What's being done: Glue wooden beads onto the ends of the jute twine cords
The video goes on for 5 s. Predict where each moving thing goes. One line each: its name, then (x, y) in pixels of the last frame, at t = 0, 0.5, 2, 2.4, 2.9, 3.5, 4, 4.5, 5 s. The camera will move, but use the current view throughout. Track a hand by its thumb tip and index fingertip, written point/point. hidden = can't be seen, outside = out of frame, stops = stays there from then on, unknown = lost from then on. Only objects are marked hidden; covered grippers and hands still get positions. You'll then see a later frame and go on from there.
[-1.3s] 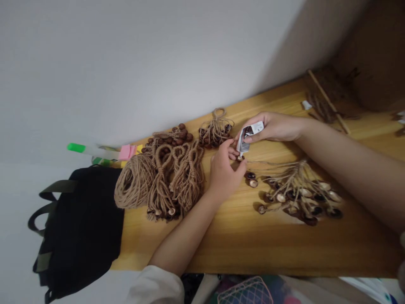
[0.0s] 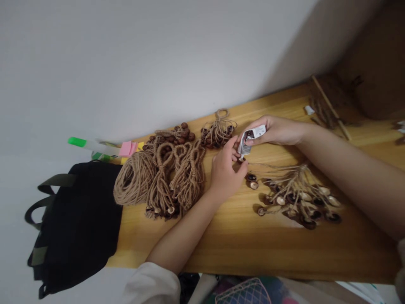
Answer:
right hand: (247, 147)/(240, 143) (247, 147)/(239, 144) (248, 150)/(240, 145) (250, 136)/(241, 144) (247, 141)/(240, 141) (246, 146)/(238, 142) stops

